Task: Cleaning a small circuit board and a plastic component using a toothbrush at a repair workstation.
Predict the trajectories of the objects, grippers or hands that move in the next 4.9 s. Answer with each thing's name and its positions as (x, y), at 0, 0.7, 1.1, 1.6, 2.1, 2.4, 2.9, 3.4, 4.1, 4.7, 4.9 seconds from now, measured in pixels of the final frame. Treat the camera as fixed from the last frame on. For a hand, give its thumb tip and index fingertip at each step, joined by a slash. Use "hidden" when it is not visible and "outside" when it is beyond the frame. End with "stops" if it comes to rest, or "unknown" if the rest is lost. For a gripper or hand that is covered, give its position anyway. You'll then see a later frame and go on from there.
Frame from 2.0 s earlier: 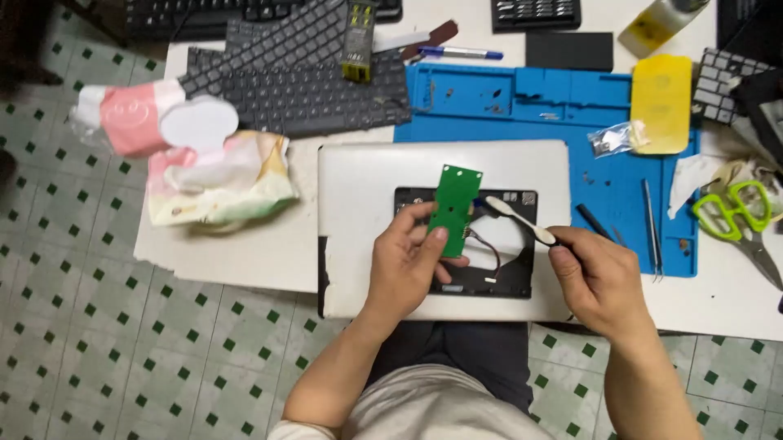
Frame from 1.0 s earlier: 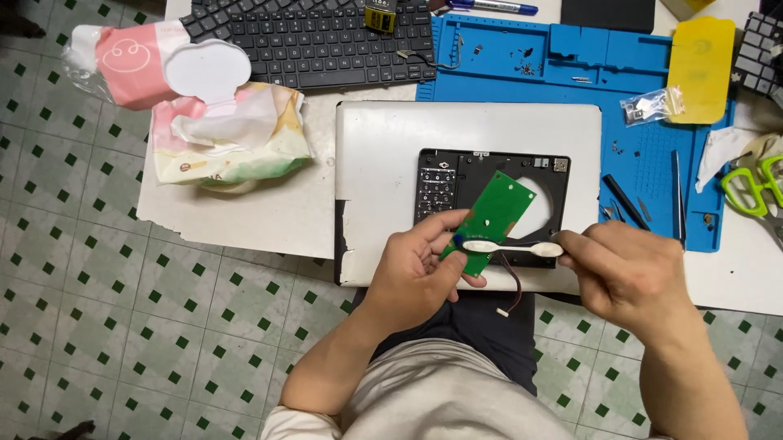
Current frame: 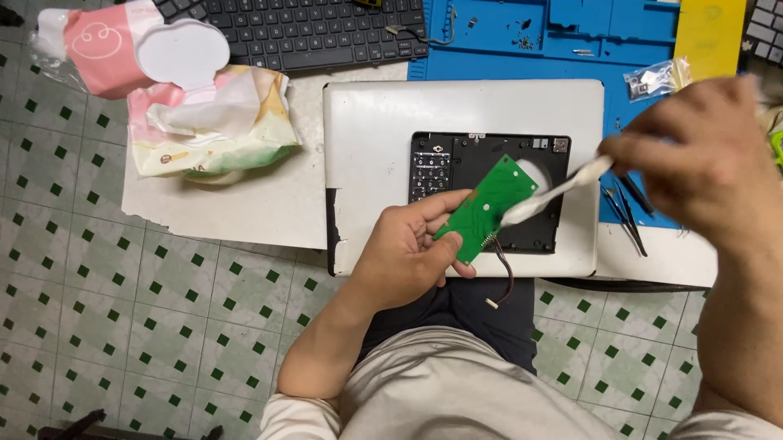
green circuit board with cable: (487, 209) (491, 206) (487, 203) (484, 205) (483, 202) (494, 203) (500, 195) (497, 195) (492, 201) (492, 196) (496, 202)
white and blue toothbrush: (587, 174) (569, 182) (594, 164) (589, 190) (606, 190) (579, 191) (570, 196) (563, 195) (564, 195) (576, 178) (546, 210)
left hand: (459, 233)/(475, 193) (461, 232)/(479, 190) (462, 233)/(474, 191) (463, 238)/(472, 193) (463, 235)/(471, 188) (475, 236)/(479, 187) (486, 248)/(487, 182) (484, 250)/(482, 185) (475, 252)/(481, 190) (471, 241)/(483, 188) (467, 243)/(482, 194)
right hand: (624, 142)/(604, 145) (626, 142)/(588, 159) (636, 166)/(609, 157) (630, 192)/(607, 185) (644, 190)/(621, 186) (616, 192)/(596, 187) (605, 183)/(588, 185) (607, 174)/(585, 186) (614, 161)/(582, 169) (607, 146)/(591, 152) (603, 163)/(563, 185)

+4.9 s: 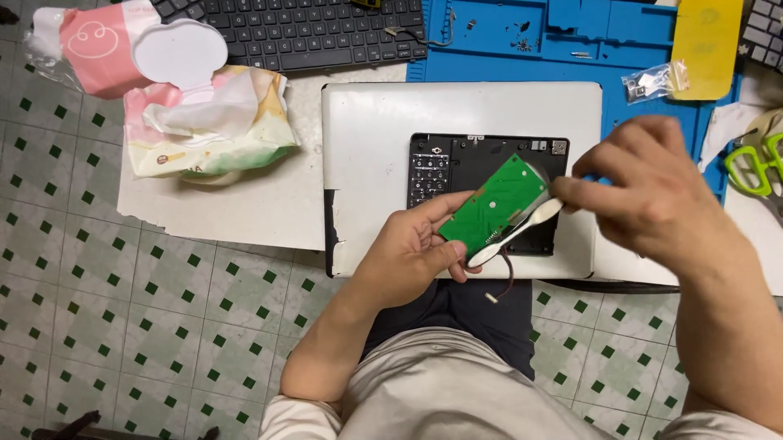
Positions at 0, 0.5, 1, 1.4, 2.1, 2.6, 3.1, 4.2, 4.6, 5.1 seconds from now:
green circuit board with cable: (493, 205) (486, 195) (488, 201) (508, 228) (502, 239) (501, 234) (486, 227) (491, 231) (477, 214) (476, 211)
white and blue toothbrush: (543, 213) (563, 197) (609, 161) (629, 179) (587, 158) (659, 156) (617, 241) (574, 272) (627, 186) (620, 208)
left hand: (464, 247)/(479, 197) (464, 239)/(471, 187) (466, 244)/(475, 197) (477, 262)/(512, 234) (454, 253)/(499, 238) (455, 252)/(499, 215) (444, 247)/(489, 203) (446, 256)/(490, 213) (442, 242)/(475, 197) (445, 241)/(474, 202)
right hand: (600, 167)/(560, 188) (582, 182)/(573, 180) (620, 159)/(610, 158) (551, 184)/(539, 179) (520, 183)/(527, 196) (603, 169)/(558, 174) (594, 251)/(609, 252) (576, 276)/(568, 277) (619, 228)/(629, 210) (606, 201)/(614, 194)

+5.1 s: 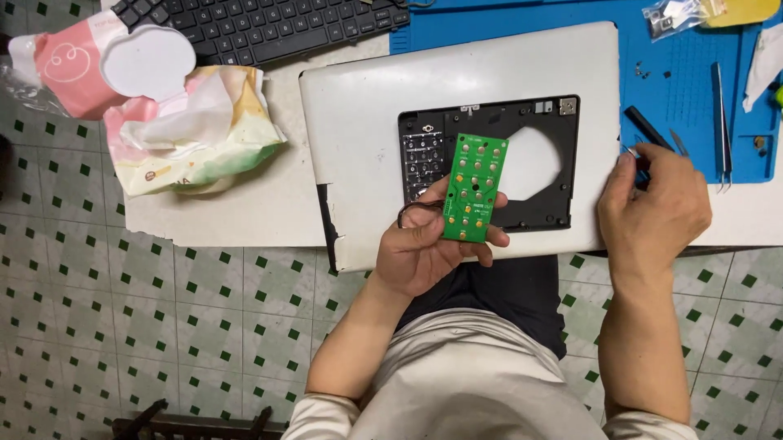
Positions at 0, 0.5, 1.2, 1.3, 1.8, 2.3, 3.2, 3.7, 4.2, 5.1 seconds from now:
green circuit board with cable: (473, 188) (462, 187) (472, 151) (475, 148) (485, 156) (482, 157) (476, 158) (474, 158) (473, 158) (482, 165)
black curved-tip tweezers: (661, 174) (661, 174) (704, 151) (674, 179) (530, 221) (520, 211) (508, 220) (506, 221) (507, 219) (513, 266)
left hand: (442, 226)/(473, 178) (435, 223)/(456, 184) (449, 191)/(476, 148) (454, 188)/(482, 144) (457, 195)/(492, 151) (455, 200)/(489, 153) (450, 200)/(482, 149) (451, 201)/(481, 149) (451, 201)/(480, 149) (461, 212)/(491, 163)
right hand: (631, 157)/(640, 148) (680, 163)/(682, 157) (698, 168)/(705, 163) (659, 194)/(659, 182) (528, 237)/(532, 232) (507, 230)/(518, 206) (500, 230)/(510, 200) (499, 227)/(508, 201) (500, 221)/(509, 199) (520, 231)/(491, 218)

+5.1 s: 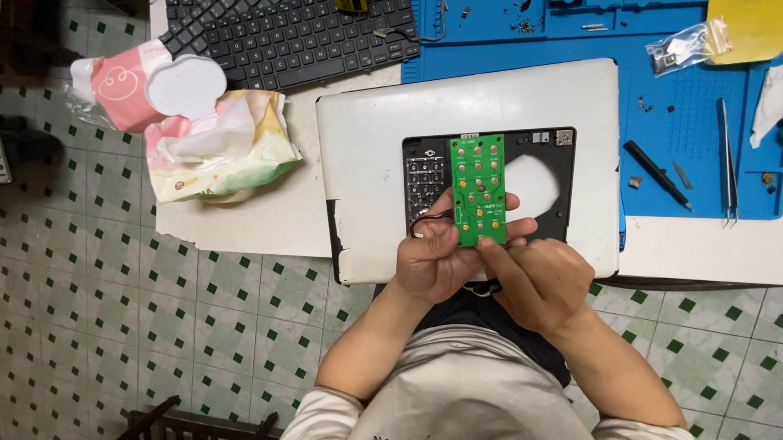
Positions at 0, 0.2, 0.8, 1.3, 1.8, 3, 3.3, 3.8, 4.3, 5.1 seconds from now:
green circuit board with cable: (478, 191) (479, 191) (478, 194) (458, 178) (471, 150) (475, 176) stops
black curved-tip tweezers: (492, 288) (492, 289) (498, 294) (509, 226) (514, 199) (503, 229) stops
left hand: (455, 234)/(488, 188) (455, 234)/(490, 186) (453, 234)/(481, 186) (441, 223)/(471, 174) (433, 178)/(475, 155) (431, 215)/(471, 175) (434, 216)/(471, 174) (437, 215)/(477, 176) (437, 211)/(471, 180) (435, 212)/(461, 186)
right hand: (511, 255)/(485, 242) (508, 246)/(488, 241) (512, 250)/(491, 246) (518, 239)/(499, 239) (519, 199)/(516, 194) (504, 230)/(500, 226) (507, 228)/(508, 232) (509, 229)/(503, 227) (508, 223)/(500, 226) (509, 223)/(507, 233)

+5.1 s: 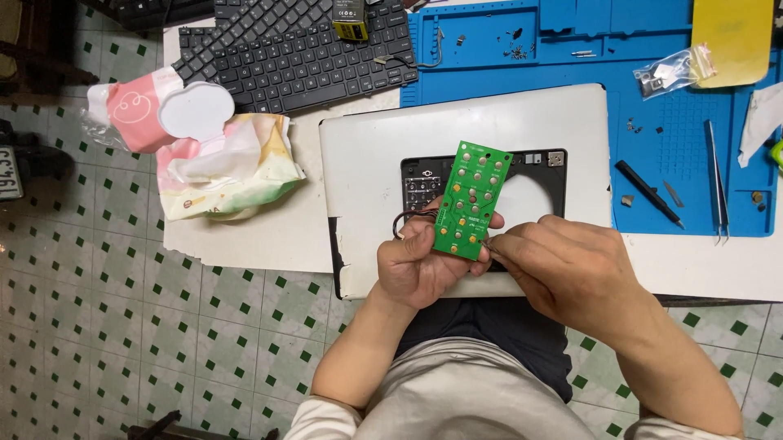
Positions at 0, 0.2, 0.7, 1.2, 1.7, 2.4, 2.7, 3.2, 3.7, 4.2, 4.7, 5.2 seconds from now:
green circuit board with cable: (472, 200) (471, 202) (473, 203) (471, 203) (473, 205) (473, 204) (474, 206) (473, 203) (471, 205) (478, 239) (479, 262) (482, 252)
black curved-tip tweezers: (493, 251) (492, 252) (491, 253) (492, 256) (491, 256) (491, 256) (491, 256) (492, 253) (517, 234) (557, 235) (544, 262) (536, 260)
left hand: (432, 234)/(457, 209) (431, 234)/(462, 204) (432, 235)/(458, 210) (428, 234)/(452, 213) (431, 237)/(461, 210) (431, 236)/(476, 205) (431, 238)/(473, 206) (432, 236)/(475, 209) (429, 235)/(473, 208) (436, 270)/(476, 238) (440, 292)/(477, 258) (442, 277)/(486, 247)
right hand: (502, 246)/(500, 256) (501, 246)/(495, 254) (501, 247)/(494, 256) (506, 252)/(495, 258) (502, 252)/(498, 261) (504, 255)/(496, 260) (502, 254)/(498, 262) (495, 254)/(496, 258) (520, 235)/(520, 229) (526, 232)/(531, 204) (510, 246)/(514, 220) (515, 245)/(515, 220)

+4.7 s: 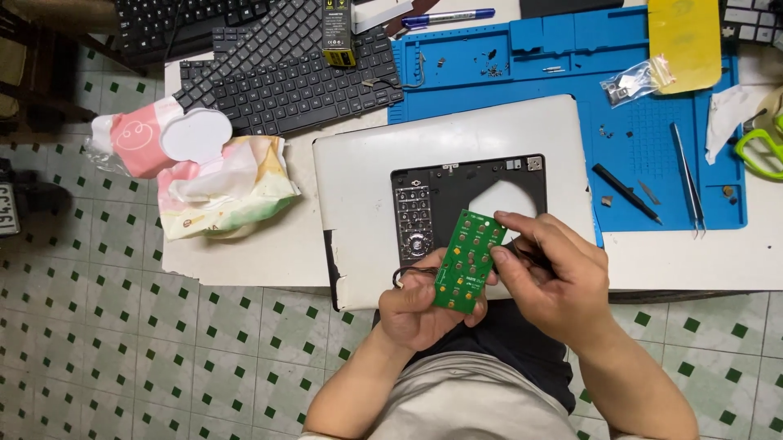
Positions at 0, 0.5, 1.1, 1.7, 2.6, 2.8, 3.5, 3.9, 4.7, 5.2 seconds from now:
green circuit board with cable: (469, 262) (472, 252) (473, 254) (471, 257) (494, 259) (494, 265) stops
black curved-tip tweezers: (529, 257) (522, 256) (520, 253) (526, 259) (569, 267) (570, 279) (570, 290) stops
left hand: (434, 293)/(467, 259) (435, 279)/(476, 250) (439, 280)/(468, 260) (439, 284)/(466, 264) (459, 281)/(463, 259) (461, 279)/(463, 259) (455, 293)/(467, 261) (462, 296)/(473, 258) (471, 291)/(476, 254) (469, 281)/(475, 254)
right hand: (496, 244)/(498, 219) (502, 244)/(500, 219) (502, 235)/(498, 211) (500, 238)/(497, 222) (540, 255)/(539, 266) (542, 267)/(537, 276) (549, 282)/(548, 291) (551, 280)/(552, 290) (549, 279)/(548, 290) (543, 280)/(541, 289)

